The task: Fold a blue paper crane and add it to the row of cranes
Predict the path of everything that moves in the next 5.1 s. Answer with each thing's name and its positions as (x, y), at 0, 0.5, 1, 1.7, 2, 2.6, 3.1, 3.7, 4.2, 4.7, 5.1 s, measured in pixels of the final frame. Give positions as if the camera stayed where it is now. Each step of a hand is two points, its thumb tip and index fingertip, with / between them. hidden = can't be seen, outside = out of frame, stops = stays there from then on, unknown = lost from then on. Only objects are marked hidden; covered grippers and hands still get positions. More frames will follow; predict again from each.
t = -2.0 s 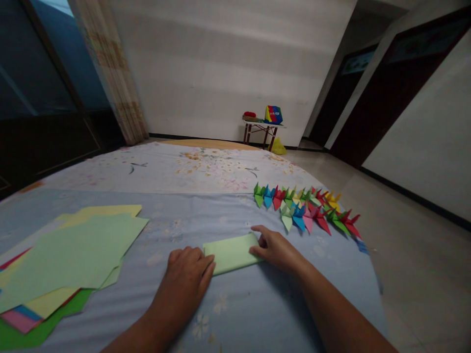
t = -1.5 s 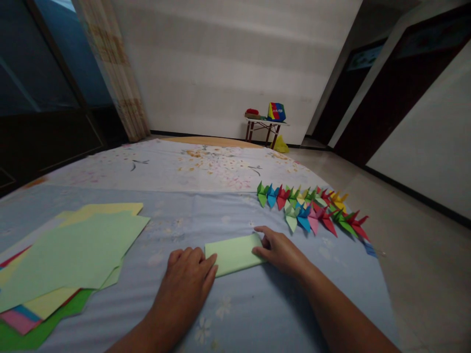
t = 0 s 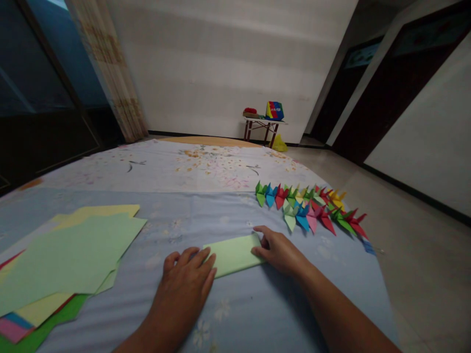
light green folded paper: (233, 255) (233, 253) (233, 254) (231, 254) (222, 251) (220, 256) (234, 255) (225, 258) (227, 258) (227, 255) (234, 255)
left hand: (209, 269)/(217, 258) (209, 269)/(217, 258) (209, 269)/(216, 258) (213, 270)/(217, 260) (215, 268)/(217, 263) (217, 274)/(215, 266) (216, 273)/(216, 264) (220, 281)/(216, 267) (208, 287)/(210, 266) (244, 304)/(239, 279) (225, 296)/(221, 291)
right hand: (255, 250)/(252, 230) (254, 251)/(257, 231) (254, 251)/(260, 237) (251, 246)/(251, 232) (222, 261)/(224, 239) (226, 262)/(229, 238) (264, 248)/(267, 226) (238, 261)/(240, 241) (241, 261)/(241, 241) (239, 258)/(239, 240) (258, 244)/(254, 230)

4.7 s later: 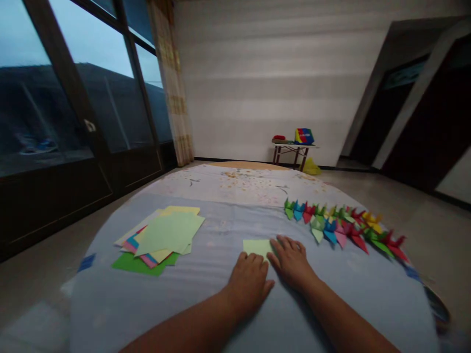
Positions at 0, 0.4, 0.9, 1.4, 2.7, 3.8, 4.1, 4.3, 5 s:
light green folded paper: (261, 249) (267, 250) (271, 255) (273, 266) (272, 271) (267, 255) (264, 247) (264, 249) (261, 251)
left hand: (276, 284)/(272, 267) (261, 273)/(258, 272) (260, 265)/(263, 262) (256, 260)/(258, 260) (257, 277)/(259, 261) (260, 270)/(267, 269) (256, 258)/(261, 255) (260, 264)/(264, 265) (255, 265)/(258, 256)
right hand: (271, 254)/(271, 242) (287, 246)/(283, 236) (278, 248)/(276, 244) (280, 244)/(278, 249) (278, 241)/(275, 232) (277, 245)/(269, 248) (284, 261)/(268, 248) (276, 268)/(270, 267) (270, 251)/(266, 238)

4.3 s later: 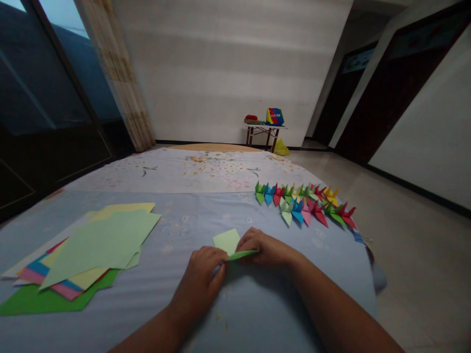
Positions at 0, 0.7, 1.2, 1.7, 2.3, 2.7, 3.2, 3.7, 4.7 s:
left hand: (226, 265)/(231, 263) (222, 265)/(225, 252) (226, 273)/(225, 253) (227, 270)/(225, 253) (223, 260)/(222, 256) (224, 259)/(222, 253) (222, 261)/(222, 253) (223, 261)/(222, 254) (220, 257)/(219, 241)
right hand: (244, 263)/(238, 263) (239, 244)/(235, 229) (238, 244)/(235, 229) (238, 244)/(235, 229) (236, 246)/(234, 225) (228, 257)/(231, 225) (248, 247)/(248, 219) (233, 248)/(237, 219) (233, 249)/(231, 229)

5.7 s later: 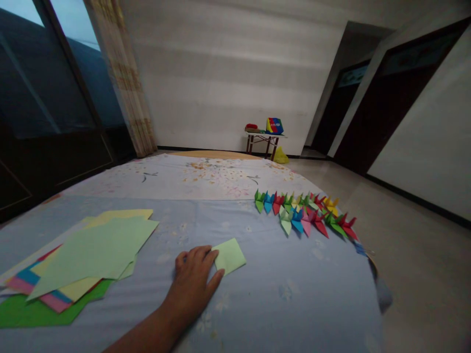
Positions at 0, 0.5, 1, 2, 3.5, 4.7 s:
light green folded paper: (229, 256) (230, 257) (229, 262) (226, 253) (225, 254) (220, 250)
left hand: (218, 270)/(219, 254) (217, 272)/(217, 249) (215, 265)/(217, 242) (213, 250)/(214, 236) (217, 271)/(224, 265) (227, 286)/(234, 264)

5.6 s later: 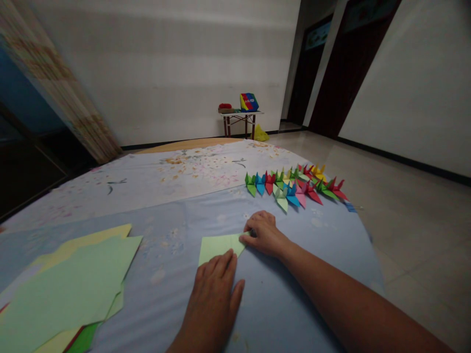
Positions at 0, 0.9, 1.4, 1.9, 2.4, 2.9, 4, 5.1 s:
left hand: (239, 282)/(239, 258) (245, 280)/(240, 257) (235, 263)/(240, 261) (234, 266)/(240, 260) (235, 264)/(240, 260) (238, 286)/(244, 257) stops
right hand: (242, 239)/(245, 235) (241, 239)/(244, 230) (241, 238)/(247, 228) (244, 236)/(249, 229) (244, 236)/(249, 229) (244, 236)/(249, 228) (244, 236)/(248, 226) (240, 242)/(243, 212)

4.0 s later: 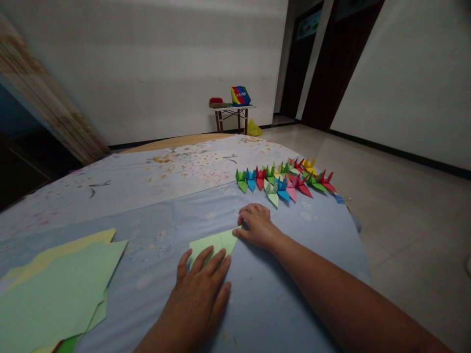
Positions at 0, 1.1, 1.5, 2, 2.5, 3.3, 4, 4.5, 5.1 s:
light green folded paper: (215, 245) (215, 244) (214, 246) (215, 243) (204, 240) (221, 238) (229, 243) (221, 244) (218, 247)
left hand: (228, 285)/(235, 259) (228, 287)/(236, 260) (229, 295)/(232, 264) (228, 275)/(232, 268) (218, 258)/(220, 252) (200, 243)/(186, 223) (216, 266)/(215, 244) (218, 276)/(217, 249) (220, 286)/(219, 257)
right hand: (235, 234)/(239, 223) (230, 240)/(234, 210) (236, 230)/(241, 209) (233, 237)/(231, 227) (223, 230)/(219, 220) (234, 232)/(229, 216) (251, 234)/(233, 228) (246, 244)/(238, 241) (241, 264)/(232, 252)

